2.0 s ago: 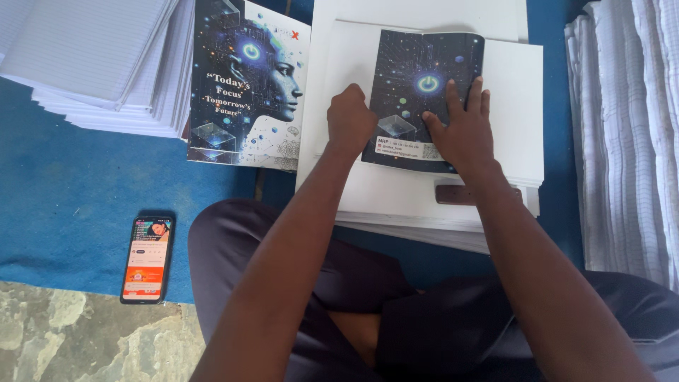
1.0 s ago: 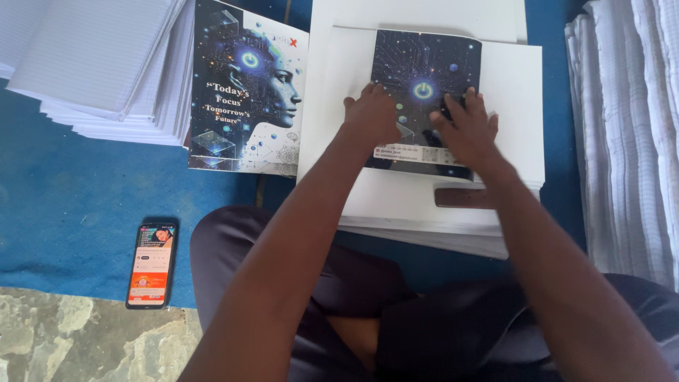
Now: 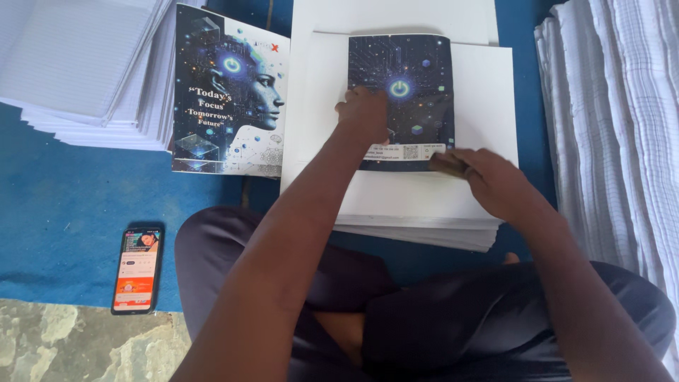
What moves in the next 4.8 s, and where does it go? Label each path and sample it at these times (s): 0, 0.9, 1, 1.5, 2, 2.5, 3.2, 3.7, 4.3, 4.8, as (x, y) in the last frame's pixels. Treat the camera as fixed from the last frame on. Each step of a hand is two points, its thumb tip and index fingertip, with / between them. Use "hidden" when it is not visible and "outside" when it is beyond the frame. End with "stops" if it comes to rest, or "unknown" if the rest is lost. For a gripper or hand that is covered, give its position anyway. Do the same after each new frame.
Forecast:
dark printed notebook cover: (401, 103) (401, 100) (400, 100) (400, 103) (400, 102) (400, 103) (399, 102) (403, 99) (407, 91) (379, 52)
brown wooden creasing block: (463, 170) (456, 113) (455, 101) (455, 60) (453, 51) (450, 136) (454, 179) (459, 189) stops
left hand: (387, 144)/(378, 100) (386, 142)/(397, 105) (386, 141)/(397, 105) (387, 142)/(396, 105) (386, 141)/(396, 104) (387, 138)/(396, 104) (385, 138)/(396, 103) (389, 138)/(393, 100) (399, 153)/(410, 113) (355, 110)/(364, 84)
right hand: (466, 170)/(454, 150) (452, 117)/(452, 92) (453, 105)/(454, 80) (451, 65)/(459, 44) (449, 56)/(455, 33) (449, 142)/(438, 119) (439, 187)/(439, 173) (457, 154)/(462, 149) (464, 141)/(459, 143) (455, 133)/(448, 133)

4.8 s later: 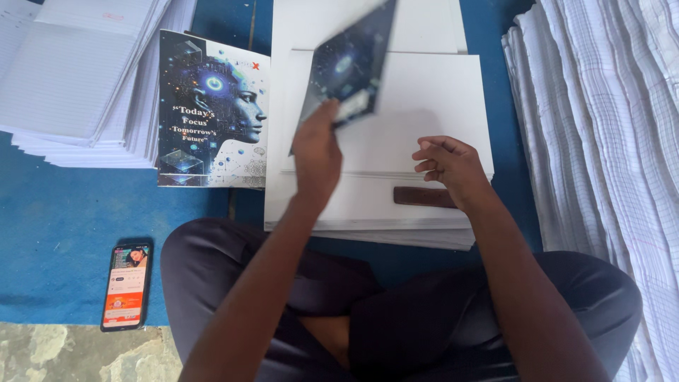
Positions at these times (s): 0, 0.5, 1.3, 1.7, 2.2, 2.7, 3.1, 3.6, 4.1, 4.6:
dark printed notebook cover: (346, 72) (236, 64) (204, 98) (203, 99) (230, 74) (324, 113) (358, 121) (364, 112) (361, 106) (388, 88)
left hand: (328, 125)/(334, 102) (227, 115)/(236, 110) (206, 144)/(185, 136) (198, 149)/(180, 136) (221, 136)/(204, 124) (300, 150)/(290, 136) (320, 152)/(319, 142) (366, 128)/(357, 117) (404, 99)/(404, 97) (378, 38)/(378, 42)
right hand: (424, 143)/(419, 143) (425, 151)/(421, 146) (426, 159)/(430, 146) (423, 161)/(428, 149) (419, 160)/(421, 150) (401, 159)/(393, 163) (390, 168)/(391, 176) (395, 156)/(394, 160) (401, 147)/(392, 142) (432, 125)/(427, 126)

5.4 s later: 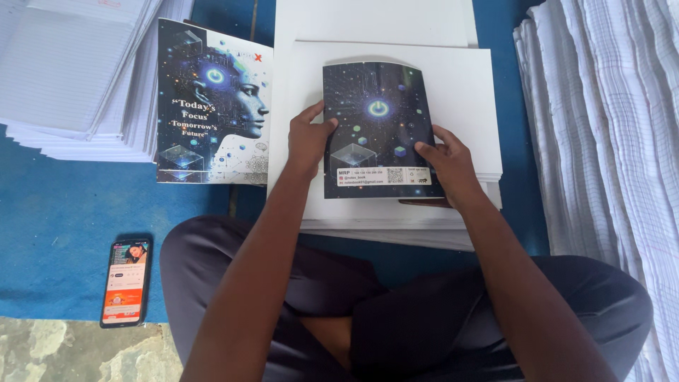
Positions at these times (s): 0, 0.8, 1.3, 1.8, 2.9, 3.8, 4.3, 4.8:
dark printed notebook cover: (379, 129) (368, 118) (372, 118) (373, 117) (373, 110) (372, 119) stops
brown wooden creasing block: (438, 199) (438, 199) (440, 199) (437, 159) (421, 94) (423, 103) (422, 78) (423, 65)
left hand: (335, 122)/(326, 100) (327, 110)/(314, 90) (329, 109)/(332, 95) (335, 108)/(332, 99) (337, 110)/(335, 99) (333, 113)/(343, 93) stops
right hand: (418, 147)/(428, 128) (415, 173)/(429, 161) (437, 211)/(442, 193) (443, 166)/(426, 139) (422, 107)/(420, 81) (422, 113)/(424, 87) (422, 90)/(425, 66) (420, 74)/(426, 50)

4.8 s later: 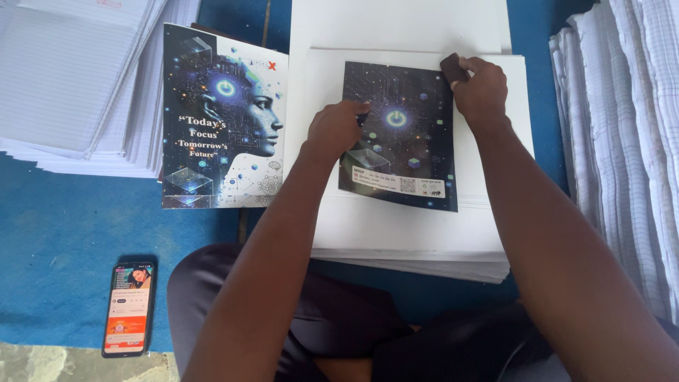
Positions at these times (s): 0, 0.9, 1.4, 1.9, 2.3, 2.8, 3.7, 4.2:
dark printed notebook cover: (397, 135) (395, 134) (391, 132) (387, 125) (384, 124) (392, 114) (201, 72) (218, 106)
brown wooden creasing block: (458, 76) (456, 152) (452, 214) (461, 222) (461, 229) stops
left hand: (354, 130)/(367, 105) (357, 127)/(368, 103) (352, 126)/(365, 100) (346, 111)/(354, 95) (352, 107)/(344, 94) (413, 202)/(426, 159) (196, 147)/(198, 140) (182, 159)/(111, 178)
right hand: (453, 85)/(461, 59) (452, 162)/(449, 134) (446, 218)/(433, 197) (447, 219)/(442, 203) (443, 201)/(445, 186) (453, 179)/(443, 167) (503, 177)/(542, 168) (502, 182)/(539, 176)

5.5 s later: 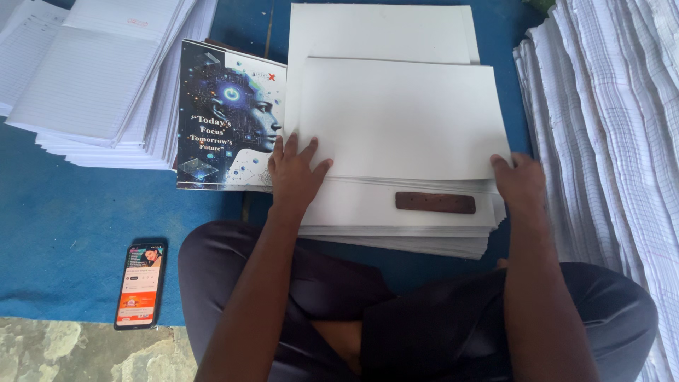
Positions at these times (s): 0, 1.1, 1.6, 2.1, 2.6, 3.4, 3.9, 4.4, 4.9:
printed notebook cover with white inside: (401, 119) (429, 111) (423, 114) (413, 97) (394, 102) (392, 102) (389, 101) (396, 106) (393, 116)
left hand: (330, 163)/(314, 140) (323, 152)/(313, 139) (344, 157)/(336, 143) (343, 161)/(333, 159) (345, 132)/(350, 145) (358, 130)/(348, 149) (353, 128)/(351, 142) (357, 129)/(347, 148) (354, 133)/(332, 124)
right hand: (495, 155)/(504, 163) (536, 131)/(535, 122) (469, 132)/(480, 117) (392, 162)/(397, 139) (356, 183)/(355, 156) (347, 171)/(352, 155) (400, 118)/(428, 87) (427, 107)/(435, 97) (417, 115)/(432, 94)

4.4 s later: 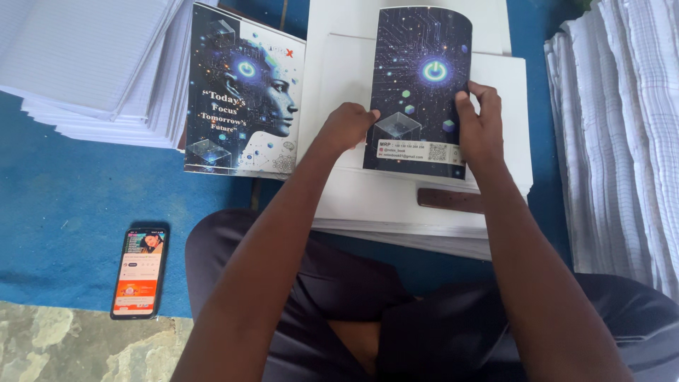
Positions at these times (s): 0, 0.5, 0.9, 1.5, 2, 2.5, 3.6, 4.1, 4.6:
printed notebook cover with white inside: (420, 91) (414, 101) (415, 104) (414, 107) (416, 110) stops
brown wooden creasing block: (457, 201) (457, 201) (457, 201) (457, 201) (457, 201) (457, 201) (458, 199) (459, 197) (471, 169)
left hand: (376, 112)/(363, 133) (372, 117)/(348, 105) (370, 124)/(351, 112) (367, 123)/(351, 113) (361, 112)/(362, 101) (392, 131)/(390, 110) (406, 157)/(397, 103) stops
right hand: (459, 94)/(466, 84) (445, 103)/(461, 81) (443, 106)/(461, 82) (440, 108)/(456, 83) (436, 116)/(452, 92) (419, 120)/(449, 95) (462, 212)/(468, 186) (471, 200)/(467, 190) (468, 180)/(465, 160)

